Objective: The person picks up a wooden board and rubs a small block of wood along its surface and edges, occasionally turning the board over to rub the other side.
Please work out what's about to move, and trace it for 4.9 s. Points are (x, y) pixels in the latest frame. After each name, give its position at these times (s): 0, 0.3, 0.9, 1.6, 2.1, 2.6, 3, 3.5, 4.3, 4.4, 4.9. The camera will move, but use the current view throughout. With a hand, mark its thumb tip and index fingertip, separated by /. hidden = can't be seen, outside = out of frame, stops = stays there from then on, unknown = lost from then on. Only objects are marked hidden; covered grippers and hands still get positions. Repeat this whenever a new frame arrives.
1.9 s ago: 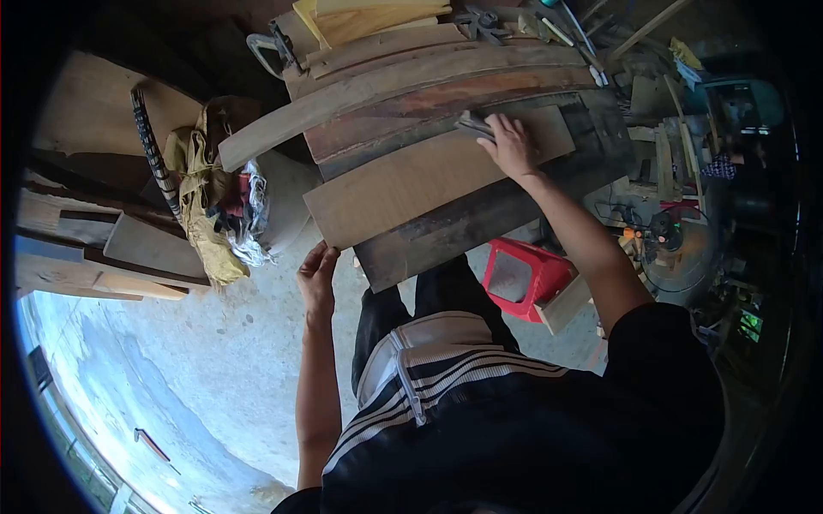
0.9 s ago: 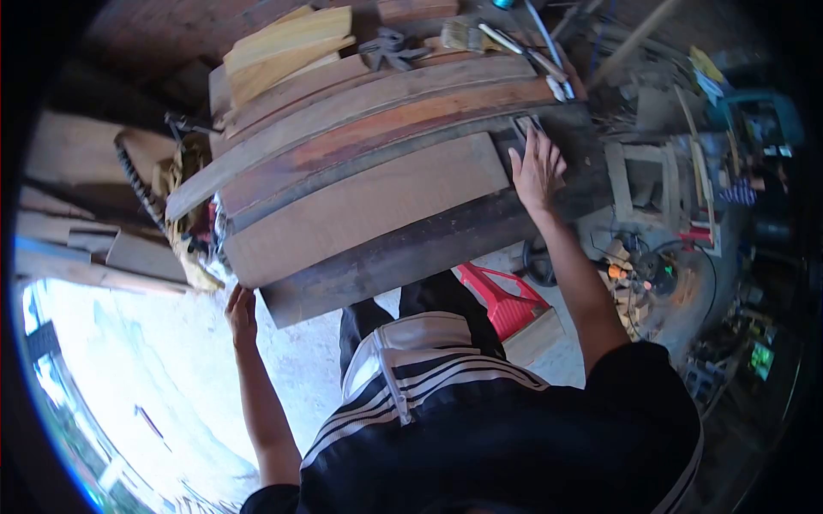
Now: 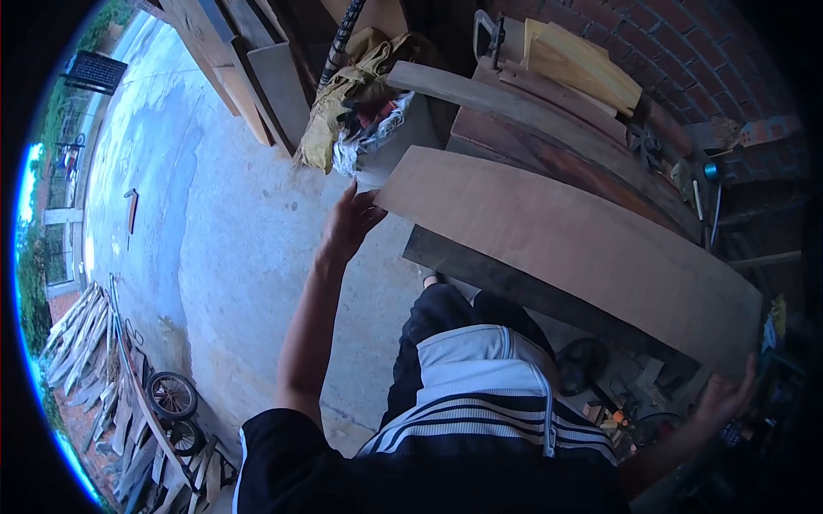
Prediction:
thin wooden board: (579, 247) (572, 254) (558, 236) (559, 219) (533, 226) (540, 225) (536, 229) (539, 223) stops
small wooden sanding block: hidden hidden hidden (671, 300) (671, 300) (671, 300) (671, 300) (672, 289) (610, 240) (552, 207) (643, 252)
left hand: (353, 184)/(381, 193) (363, 192)/(375, 199) (389, 178)/(391, 186) (374, 149)/(383, 151) (372, 183)/(388, 176) (396, 197)/(409, 185) (399, 195)/(412, 180) (407, 172)/(401, 160) (461, 220)/(417, 172) stops
right hand: (751, 362)/(747, 345) (737, 367)/(737, 349) (688, 334)/(690, 323) (670, 316)/(679, 300) (650, 311)/(641, 293) (646, 284)/(648, 276) (623, 293)/(631, 286) (663, 291)/(684, 293) (606, 253)/(613, 229) (557, 220)/(558, 198) (635, 261)/(645, 239)

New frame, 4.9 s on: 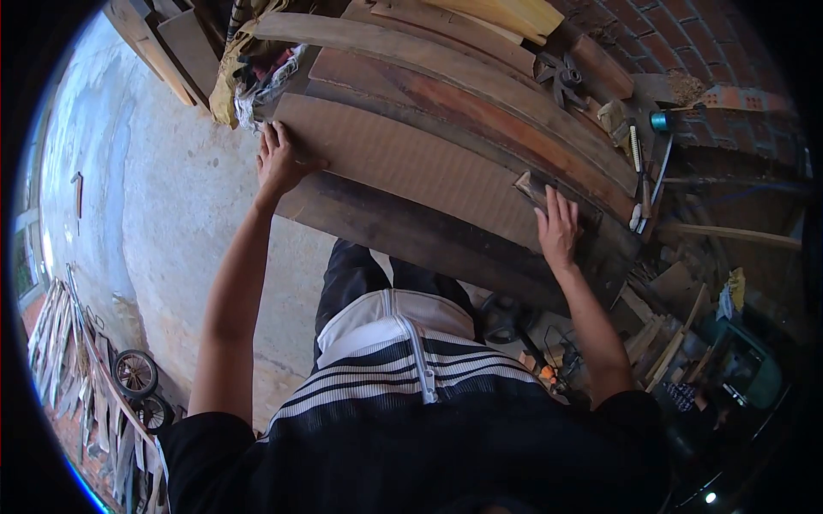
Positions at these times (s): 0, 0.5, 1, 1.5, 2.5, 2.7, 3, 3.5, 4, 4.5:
small wooden sanding block: (547, 199) (551, 209) (481, 224) (402, 186) (326, 151) (459, 176) (310, 115) (473, 155) (443, 153) (410, 167)
right hand: (536, 210)/(547, 184) (533, 218)/(543, 196) (482, 237)/(483, 210) (404, 202)/(398, 175) (330, 165)/(321, 135) (449, 186)/(449, 154) (313, 132)/(303, 103) (460, 164)/(465, 136) (431, 169)/(441, 144) (407, 180)/(414, 155)

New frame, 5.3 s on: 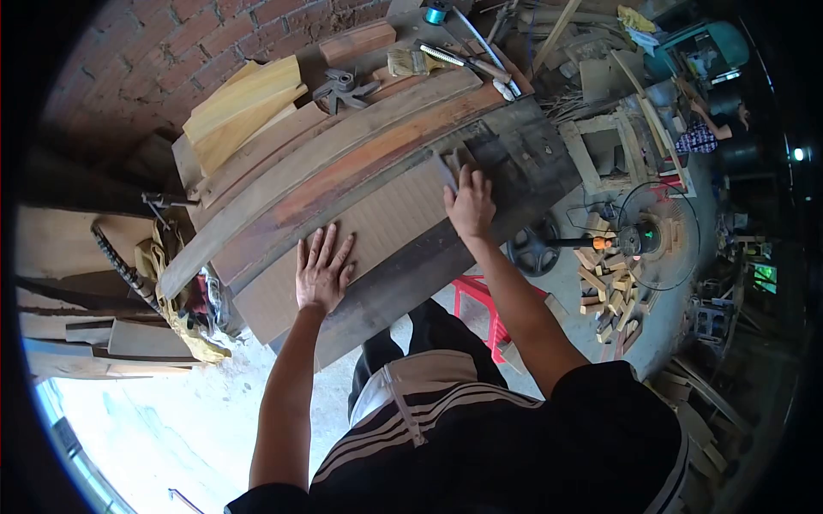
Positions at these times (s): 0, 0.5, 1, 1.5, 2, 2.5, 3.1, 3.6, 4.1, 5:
thin wooden board: (366, 231) (366, 231) (366, 231) (366, 231) (366, 231) (355, 253) (361, 262) stops
small wooden sanding block: (455, 173) (458, 171) (453, 169) (519, 154) (511, 162) stops
right hand: (448, 188)/(466, 167) (448, 185)/(469, 169) (446, 180)/(468, 165) (510, 149)/(526, 138) (465, 176)/(478, 162) (483, 171)/(484, 172) (500, 176)/(502, 174) (481, 193)/(480, 199) (486, 201)/(481, 202) (482, 209)/(480, 197)

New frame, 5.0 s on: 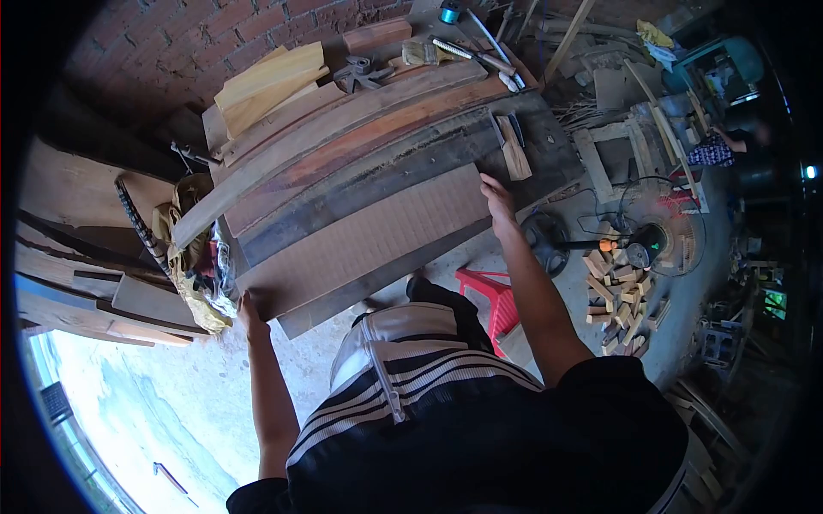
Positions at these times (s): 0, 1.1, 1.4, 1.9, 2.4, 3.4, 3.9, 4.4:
thin wooden board: (368, 238) (368, 236) (360, 241) (356, 255) (370, 247) (376, 229) (378, 228) (364, 201)
left hand: (243, 291)/(247, 287) (230, 289)/(244, 283) (221, 295)/(241, 283) (214, 311)/(233, 290) (212, 320)/(231, 295) (246, 295)/(251, 284) (246, 303)/(245, 295) (216, 275)/(221, 268)
right hand: (481, 184)/(480, 174) (484, 183)/(482, 178) (493, 180)/(489, 178) (511, 179)/(498, 178) (512, 178)/(499, 175) (512, 176)/(494, 172) (511, 169)/(498, 167) (494, 140)/(487, 137)

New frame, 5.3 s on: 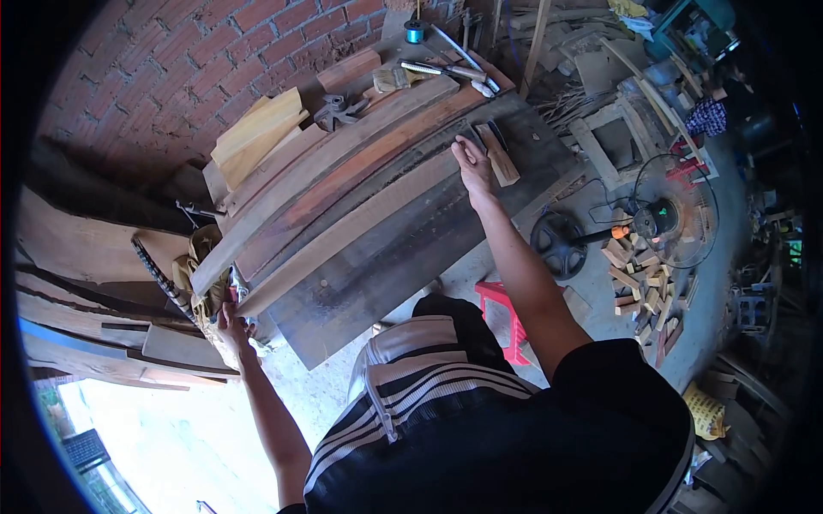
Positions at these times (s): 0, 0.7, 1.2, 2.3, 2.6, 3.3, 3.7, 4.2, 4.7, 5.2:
thin wooden board: (354, 224) (351, 226) (341, 235) (351, 235) (356, 240) (375, 255) (368, 251) (354, 256) stops
small wooden sanding block: (496, 153) (496, 153) (496, 153) (496, 153) (496, 153) (496, 153) (496, 153) (487, 141) (446, 204) (314, 284)
left hand: (225, 301)/(234, 304) (224, 301)/(233, 302) (223, 302)/(234, 305) (248, 301)/(235, 312) (254, 307)/(248, 317) (263, 343)/(263, 341) (261, 340)/(271, 342) (288, 331)/(265, 341) (309, 325)/(264, 340) (305, 330)/(265, 341)
right hand: (453, 144)/(456, 138) (455, 142)/(457, 136) (456, 142)/(456, 136) (459, 148)/(461, 141) (468, 159)/(467, 152) (481, 195)/(479, 184) (465, 191)/(469, 177) (477, 147)/(501, 127) (451, 216)/(423, 200) (325, 289)/(292, 278)

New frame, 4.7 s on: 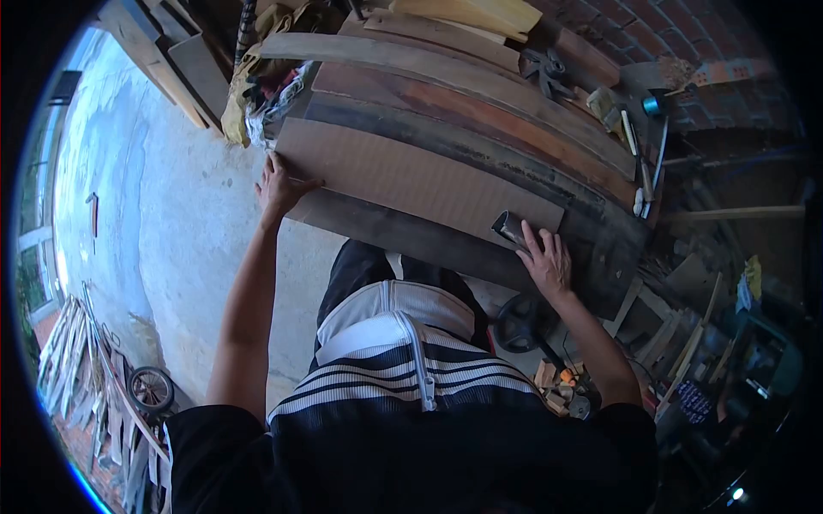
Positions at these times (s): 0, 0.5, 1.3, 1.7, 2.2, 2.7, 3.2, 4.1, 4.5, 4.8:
small wooden sanding block: (525, 240) (364, 165) (369, 164) (371, 162) (424, 190) (430, 192) (424, 207) (286, 159) (436, 182) (294, 129)
left hand: (319, 183)/(270, 152) (312, 184)/(270, 153) (333, 165)/(332, 145) (338, 176)/(318, 165) (415, 205)/(376, 186) (357, 193)/(332, 178) (267, 181)/(267, 166) (282, 177)/(280, 166) (297, 175)/(284, 163) (297, 174)/(284, 162)
right hand: (516, 252)/(518, 219) (367, 179)/(354, 140) (373, 188)/(380, 139) (388, 184)/(382, 140) (439, 225)/(451, 171) (447, 214)/(451, 182) (440, 230)/(423, 193) (302, 177)/(285, 147) (443, 201)/(424, 164) (311, 146)/(294, 116)

